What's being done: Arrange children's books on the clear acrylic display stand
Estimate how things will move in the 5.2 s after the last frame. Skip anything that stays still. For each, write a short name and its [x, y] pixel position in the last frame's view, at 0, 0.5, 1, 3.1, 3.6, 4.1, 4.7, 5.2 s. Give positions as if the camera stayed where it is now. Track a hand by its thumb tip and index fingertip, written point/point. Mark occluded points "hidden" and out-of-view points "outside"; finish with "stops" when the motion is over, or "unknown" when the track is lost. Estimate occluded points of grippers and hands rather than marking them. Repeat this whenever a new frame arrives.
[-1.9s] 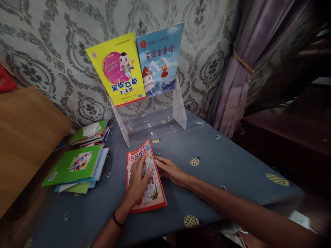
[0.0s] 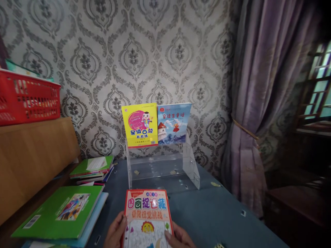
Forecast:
red and white picture puzzle book: hidden hidden [149, 224] [126, 104] [131, 103] [135, 104] hidden hidden

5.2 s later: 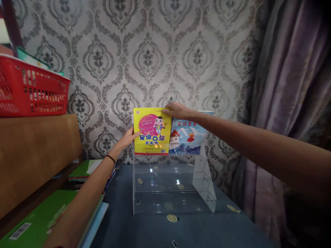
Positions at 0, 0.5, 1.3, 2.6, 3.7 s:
left hand: [142, 133]/[143, 127] [142, 132]/[142, 130] [135, 120]/[139, 121] [136, 132]/[134, 139] unknown

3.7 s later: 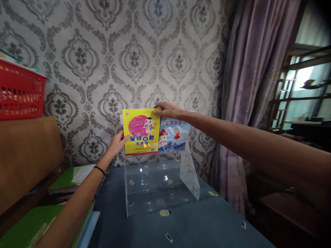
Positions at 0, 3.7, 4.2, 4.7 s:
green Journey to the West book: [31, 226] outside [38, 242] outside

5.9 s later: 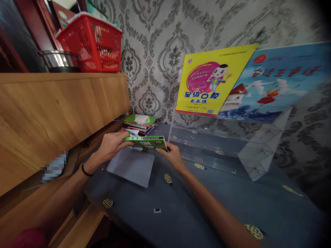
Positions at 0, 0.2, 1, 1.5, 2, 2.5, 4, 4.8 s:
green Journey to the West book: [146, 142] [147, 135] [180, 165] [180, 173] [174, 177] [164, 186] stops
thin grey booklet: [131, 166] [131, 166] [130, 175] [123, 124] [129, 140] stops
left hand: [133, 141]/[129, 140] [133, 134]/[127, 137] [116, 169]/[117, 162] [106, 127]/[103, 125] [127, 147]/[128, 146] [156, 163]/[155, 166] [150, 160]/[153, 155] [150, 161]/[154, 158]
right hand: [156, 148]/[157, 146] [164, 142]/[164, 140] [189, 162]/[187, 161] [191, 169]/[188, 169] [186, 171]/[180, 171] [182, 173]/[180, 175] [151, 165]/[151, 155] [178, 171]/[176, 160]

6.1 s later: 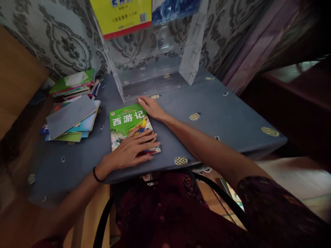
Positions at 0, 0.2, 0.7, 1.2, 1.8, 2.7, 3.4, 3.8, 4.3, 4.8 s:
left hand: [153, 156]/[161, 145] [153, 156]/[160, 145] [151, 153]/[160, 146] [134, 116]/[137, 110] [139, 111]/[141, 105] [138, 112]/[141, 105] [118, 116]/[120, 110] [111, 118]/[109, 104] [111, 119]/[111, 106] [125, 112]/[129, 110]
right hand: [137, 98]/[133, 100] [137, 100]/[133, 100] [138, 101]/[134, 99] [149, 104]/[146, 103] [151, 106]/[146, 103] [144, 109]/[136, 102] [144, 110]/[137, 106] [120, 120]/[113, 118] [135, 115]/[130, 110] [140, 115]/[134, 111]

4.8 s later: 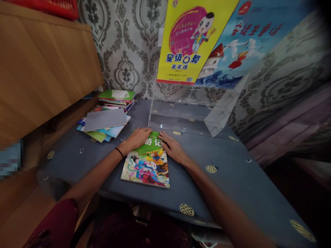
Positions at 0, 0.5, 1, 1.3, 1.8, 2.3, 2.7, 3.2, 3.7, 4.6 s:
green Journey to the West book: [147, 158] [147, 158] [147, 158] [147, 158] [147, 158] [147, 158] [147, 157] [145, 171] [146, 172] [140, 164]
left hand: [147, 134]/[151, 134] [148, 134]/[152, 132] [148, 134]/[152, 131] [147, 133]/[151, 131] [148, 133]/[152, 131] [147, 132]/[150, 130] [146, 133]/[151, 129] [135, 145]/[140, 138] [135, 145]/[139, 139] [153, 141]/[158, 139]
right hand: [160, 143]/[155, 136] [163, 163]/[155, 153] [164, 196]/[154, 179] [120, 199]/[121, 179] [132, 201]/[133, 179] [154, 201]/[152, 180] [152, 200]/[153, 180] [158, 203]/[159, 188] [158, 202]/[160, 187] [148, 212]/[148, 194]

